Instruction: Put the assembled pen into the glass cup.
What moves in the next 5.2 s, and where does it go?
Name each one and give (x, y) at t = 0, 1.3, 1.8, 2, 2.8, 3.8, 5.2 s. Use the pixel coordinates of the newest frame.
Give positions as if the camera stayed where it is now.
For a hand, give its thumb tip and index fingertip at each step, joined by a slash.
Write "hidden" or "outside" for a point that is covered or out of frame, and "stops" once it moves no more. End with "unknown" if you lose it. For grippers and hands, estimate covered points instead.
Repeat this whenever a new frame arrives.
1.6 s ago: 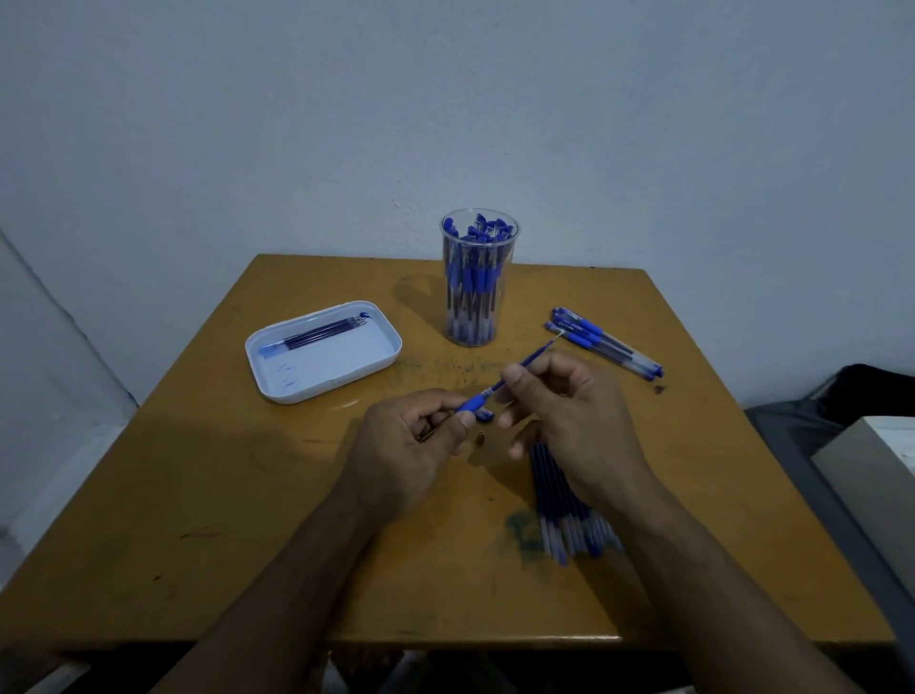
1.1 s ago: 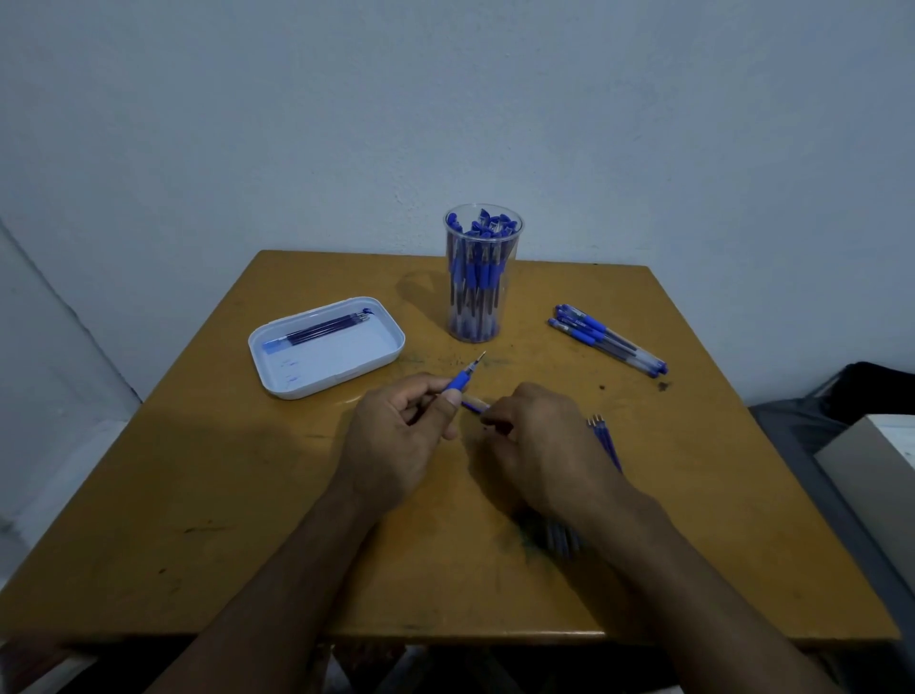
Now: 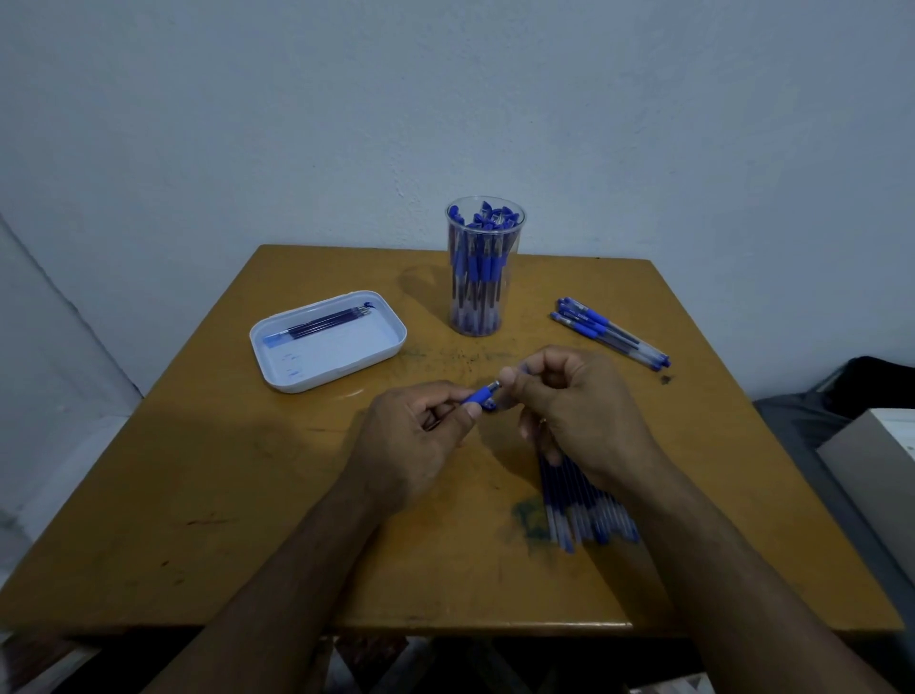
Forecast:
blue gel pen: (460, 408) (462, 409) (462, 412) (460, 411) (428, 369) (469, 395) (524, 326)
clear and blue pen cap: (489, 406) (489, 406) (489, 406) (489, 406) (470, 394) (542, 354) (562, 276)
metal pen tip cone: (499, 382) (499, 388) (502, 395) (500, 393) (446, 330) (511, 367) hidden
left hand: (471, 405)/(484, 391) (475, 408)/(485, 392) (478, 417)/(487, 395) (477, 411)/(485, 383) (426, 373)/(430, 352) (471, 403)/(478, 369) (466, 396)/(465, 349)
right hand: (507, 368)/(509, 387) (504, 369)/(504, 379) (505, 376)/(502, 388) (503, 372)/(502, 385) (483, 399)/(481, 380) (548, 348)/(548, 331) (542, 299)/(556, 256)

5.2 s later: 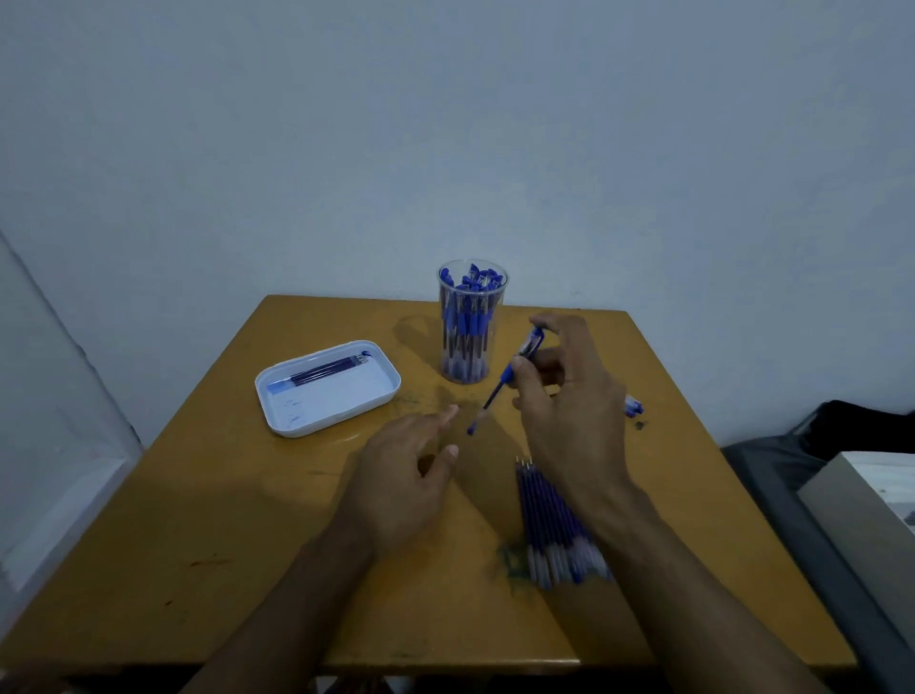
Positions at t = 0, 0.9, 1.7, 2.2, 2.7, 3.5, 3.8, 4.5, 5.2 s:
blue gel pen: (505, 379) (475, 292) hidden hidden hidden hidden hidden hidden hidden
blue gel pen: hidden hidden (571, 365) (569, 367) (569, 367) (453, 457) (451, 453) (442, 447) (424, 433)
clear and blue pen cap: (532, 342) (482, 259) hidden hidden hidden hidden hidden hidden hidden
clear and blue pen cap: hidden hidden hidden hidden (545, 360) (488, 433) (487, 428) (497, 411) (466, 453)
metal pen tip cone: hidden hidden hidden hidden hidden hidden hidden (472, 426) (449, 404)
left hand: (454, 441)/(453, 396) (459, 433)/(456, 403) (459, 433)/(456, 406) (459, 431)/(457, 404) (460, 431)/(458, 403) (460, 456)/(472, 456) (463, 452)/(475, 466) (456, 436)/(471, 461) (433, 424)/(447, 431)
right hand: (520, 356)/(531, 319) (487, 254)/(484, 245) (579, 379)/(577, 381) (564, 382)/(571, 373) (566, 375)/(565, 365) (477, 438)/(471, 441) (476, 432)/(471, 433) (490, 406)/(485, 411) (464, 447)/(461, 447)

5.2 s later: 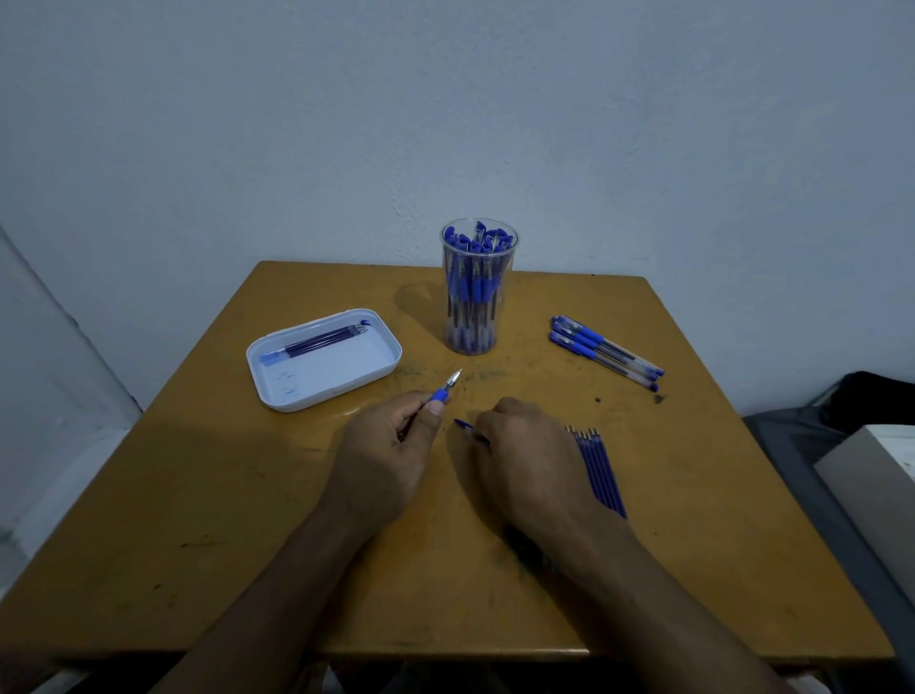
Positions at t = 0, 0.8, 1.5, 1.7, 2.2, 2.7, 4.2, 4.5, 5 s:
blue gel pen: (426, 409) (444, 436) (443, 430) (444, 430) (443, 430) (443, 429) (435, 410) (446, 416) (445, 421)
metal pen tip cone: (453, 378) (480, 417) (477, 411) (485, 407) (478, 411) (479, 412) hidden (454, 462) (454, 462)
blue ink refill: hidden hidden hidden hidden hidden hidden (470, 366) (485, 381) (543, 347)
left hand: (436, 400)/(451, 407) (463, 431)/(477, 429) (463, 424)/(473, 423) (461, 426)/(473, 425) (460, 425)/(472, 425) (462, 426)/(472, 426) (448, 407)/(464, 405) (457, 416)/(469, 421) (456, 417)/(463, 428)
right hand: (469, 424)/(466, 423) (475, 391)/(482, 425) (479, 386)/(486, 414) (487, 405)/(481, 402) (480, 401)/(478, 393) (484, 398)/(482, 407) (483, 380)/(465, 387) (500, 367)/(483, 370) (549, 346)/(537, 332)

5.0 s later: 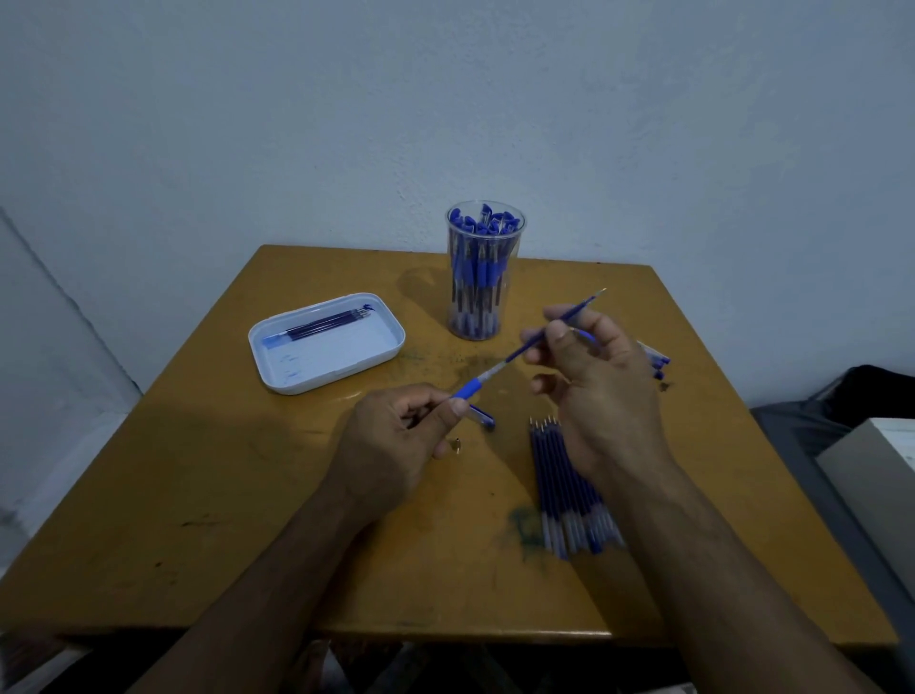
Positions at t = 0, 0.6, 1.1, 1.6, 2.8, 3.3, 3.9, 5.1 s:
blue gel pen: (449, 403) (438, 401) (441, 402) (446, 401) (242, 326) (170, 333) (187, 329) (440, 389)
blue ink refill: (549, 331) (567, 445) (559, 480) (555, 481) hidden hidden hidden hidden
blue ink refill: hidden hidden hidden hidden hidden (307, 327) (304, 331) (551, 332)
left hand: (460, 400)/(467, 411) (451, 393)/(454, 411) (456, 397)/(459, 411) (456, 396)/(459, 412) (247, 319)/(266, 327) (175, 320)/(186, 336) (182, 318)/(200, 331) (454, 389)/(468, 382)
right hand: (556, 329)/(544, 315) (548, 413)/(553, 417) (555, 442)/(556, 456) (550, 441)/(550, 445) (379, 345)/(381, 341) (323, 321)/(312, 324) (308, 323)/(311, 324) (534, 342)/(525, 348)

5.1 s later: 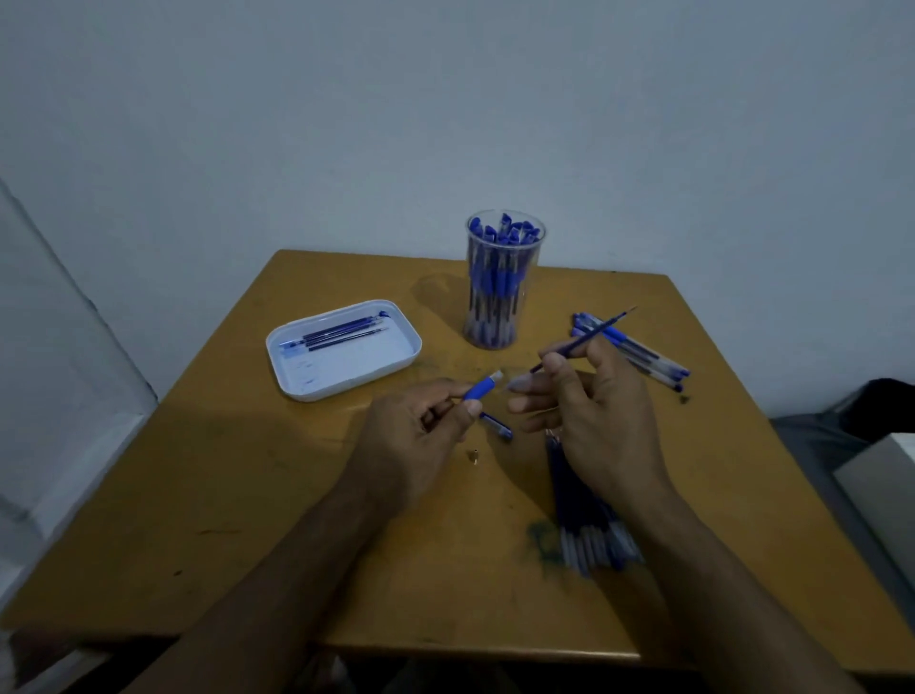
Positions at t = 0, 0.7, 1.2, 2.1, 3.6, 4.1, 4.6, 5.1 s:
blue gel pen: (460, 401) (466, 406) (472, 409) (444, 385) (470, 420) (471, 421) (470, 419) (440, 386)
metal pen tip cone: (473, 456) (473, 456) (473, 456) hidden (521, 398) (516, 407) (515, 401) (470, 350)
blue ink refill: (575, 345) (583, 341) (555, 365) (472, 352) hidden hidden hidden hidden
left hand: (475, 401)/(489, 394) (478, 407)/(488, 389) (486, 411)/(492, 385) (451, 381)/(459, 374) (481, 423)/(491, 402) (485, 426)/(494, 405) (485, 416)/(491, 393) (443, 383)/(445, 367)
right hand: (556, 355)/(547, 361) (568, 345)/(555, 351) (558, 350)/(546, 357) (474, 451)/(464, 446) (527, 372)/(530, 414) (518, 397)/(517, 400) (519, 391)/(518, 400) (493, 442)/(498, 416)

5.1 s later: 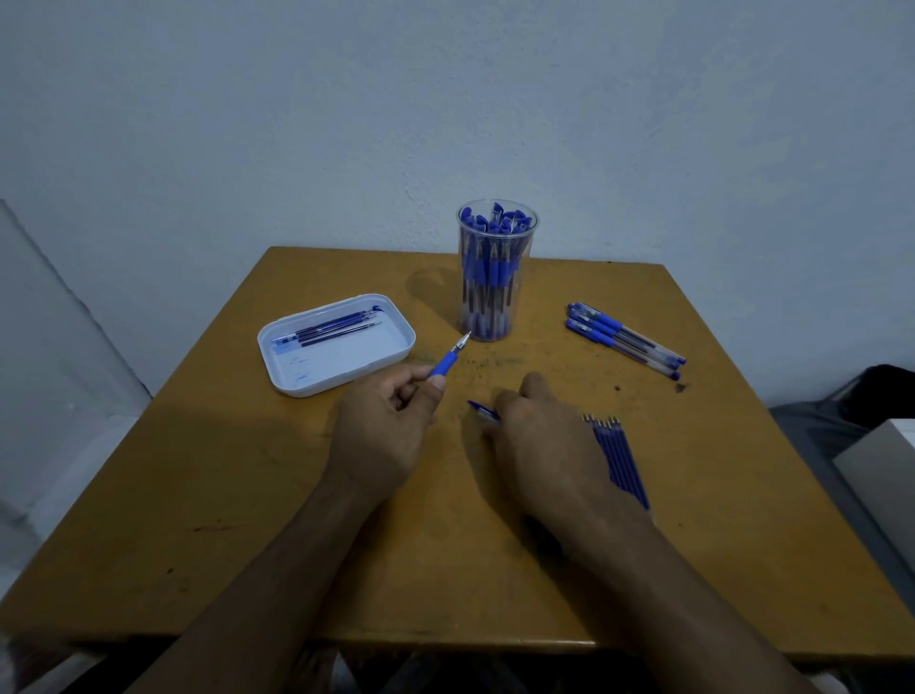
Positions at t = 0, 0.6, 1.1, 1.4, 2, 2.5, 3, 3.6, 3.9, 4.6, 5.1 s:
blue gel pen: (433, 378) (467, 394) (482, 393) (478, 395) (506, 366) (570, 143) (514, 183) (494, 262) hidden hidden hidden
blue gel pen: (622, 349) (622, 349) (622, 349) (622, 349) (622, 349) (622, 349) (622, 349) (622, 349) (622, 349) (623, 326) (572, 364)
clear and blue pen cap: (485, 411) (548, 347) (534, 359) (526, 366) (547, 326) (613, 70) (526, 131) (499, 214) hidden hidden hidden
metal pen tip cone: (463, 341) (511, 362) hidden hidden hidden hidden hidden hidden hidden hidden hidden
left hand: (436, 374)/(438, 358) (477, 400)/(484, 373) (482, 405)/(487, 375) (479, 406)/(485, 379) (468, 393)/(471, 358) (499, 384)/(493, 351) (498, 385)/(493, 349) (496, 384)/(491, 348) (495, 383)/(491, 349) (498, 384)/(492, 349) (481, 382)/(491, 379)
right hand: (488, 433)/(492, 407) (550, 343)/(563, 328) (530, 356)/(538, 348) (519, 364)/(530, 357) (527, 342)/(549, 307) (596, 114)/(620, 43) (528, 150)/(529, 121) (544, 204)/(532, 202) (614, 325)/(605, 324) (599, 350)/(600, 330) (510, 373)/(509, 314)

